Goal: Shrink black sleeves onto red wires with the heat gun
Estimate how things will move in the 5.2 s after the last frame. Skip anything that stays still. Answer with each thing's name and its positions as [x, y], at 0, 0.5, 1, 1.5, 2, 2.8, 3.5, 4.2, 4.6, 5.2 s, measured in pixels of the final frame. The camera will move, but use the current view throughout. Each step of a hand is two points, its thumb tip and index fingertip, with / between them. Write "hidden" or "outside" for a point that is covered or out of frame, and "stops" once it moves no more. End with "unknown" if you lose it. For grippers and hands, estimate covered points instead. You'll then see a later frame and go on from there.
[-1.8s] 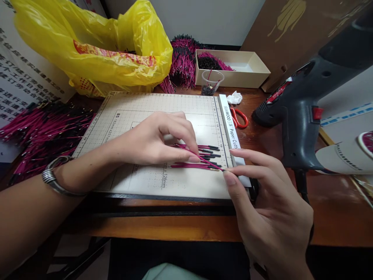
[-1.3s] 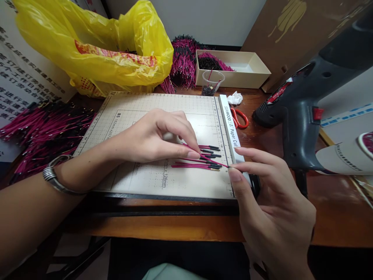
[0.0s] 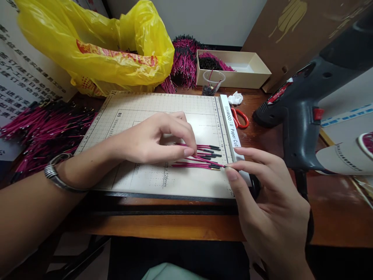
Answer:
single red wire with black sleeve: [207, 162] [204, 157] [200, 134] [200, 143] hidden hidden hidden hidden hidden hidden
single red wire with black sleeve: hidden hidden hidden hidden [205, 161] [111, 36] hidden hidden hidden hidden
left hand: [193, 152]/[191, 162] [201, 158]/[193, 163] [193, 135]/[190, 139] [194, 142]/[192, 145] [202, 162]/[198, 163] [101, 28]/[105, 36] [89, 42]/[96, 48] [9, 119]/[16, 122] [48, 114]/[56, 119] unknown
right hand: [228, 170]/[226, 167] [225, 168]/[223, 161] [223, 170]/[223, 164] [216, 171]/[215, 169] [225, 169]/[224, 166] [224, 166]/[240, 143] [223, 168]/[237, 147] [220, 168]/[231, 145] [220, 168]/[231, 146] [213, 167]/[227, 145]

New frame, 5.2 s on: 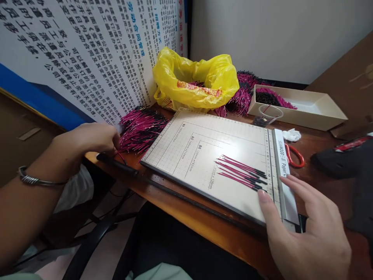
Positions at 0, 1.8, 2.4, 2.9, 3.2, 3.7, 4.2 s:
right hand: [261, 191]/[278, 177] [262, 193]/[276, 179] [259, 191]/[273, 178] [262, 191]/[275, 179] [260, 190]/[274, 178] [265, 193]/[277, 180] [270, 191]/[271, 178]

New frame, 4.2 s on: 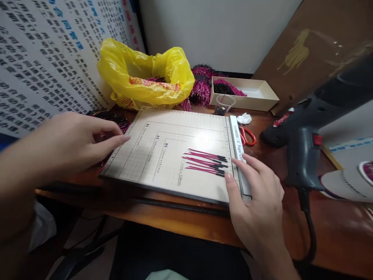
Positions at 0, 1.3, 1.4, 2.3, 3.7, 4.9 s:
row of red wires with black sleeves: [205, 163] [227, 165] [226, 166] [224, 166] [219, 167] [221, 167]
right hand: [227, 173]/[228, 160] [243, 163]/[229, 158] [242, 161]/[228, 158] [241, 160]/[229, 158] [229, 165]/[226, 157] [225, 173]/[235, 149]

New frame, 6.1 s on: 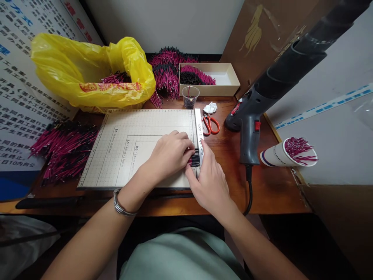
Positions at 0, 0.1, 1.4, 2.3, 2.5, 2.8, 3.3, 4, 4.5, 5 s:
left hand: [191, 149]/[189, 153] [191, 149]/[189, 153] [191, 148]/[185, 154] [191, 154]/[189, 157] [192, 152]/[189, 155] [193, 156]/[192, 160] [193, 153]/[189, 157] [193, 158]/[190, 162] [192, 156]/[190, 160] [194, 161]/[191, 163]

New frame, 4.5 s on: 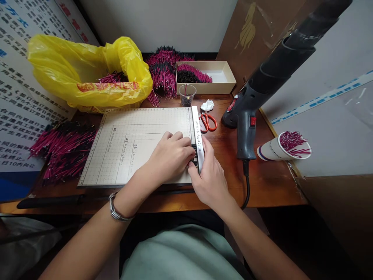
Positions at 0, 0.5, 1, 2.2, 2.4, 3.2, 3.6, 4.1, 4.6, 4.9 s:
left hand: [190, 152]/[188, 157] [192, 157]/[190, 159] [193, 156]/[188, 161] [192, 158]/[189, 162] [193, 159]/[191, 162] [193, 161]/[189, 165] [192, 166]/[189, 169] [194, 166]/[192, 170] [191, 164]/[187, 168] [191, 163]/[187, 167]
right hand: [191, 162]/[197, 137] [190, 165]/[198, 137] [189, 166]/[198, 136] [191, 167]/[199, 137] [191, 167]/[199, 136] [192, 173]/[201, 145] [194, 172]/[202, 145] [196, 172]/[202, 146] [197, 171]/[202, 145] [196, 168]/[203, 145]

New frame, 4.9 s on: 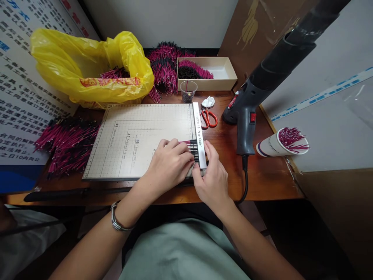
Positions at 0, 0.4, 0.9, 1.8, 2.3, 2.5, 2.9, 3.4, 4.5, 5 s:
row of red wires with black sleeves: [192, 150] [193, 150] [194, 150] [193, 149] [193, 149] [194, 148] [188, 151] [189, 151] [173, 151] [172, 149]
left hand: [192, 158]/[188, 162] [192, 153]/[189, 157] [193, 149]/[189, 155] [193, 157]/[191, 161] [194, 154]/[192, 158] [194, 155]/[192, 158] [185, 139]/[185, 140] [184, 142]/[185, 138] [159, 164]/[165, 145] [169, 156]/[174, 138]
right hand: [197, 163]/[204, 141] [198, 163]/[203, 141] [198, 162]/[203, 141] [199, 162]/[203, 142] [199, 162]/[203, 142] [199, 162]/[203, 142] [199, 163]/[204, 140] [199, 162]/[204, 141] [158, 167]/[175, 139] [166, 164]/[175, 140]

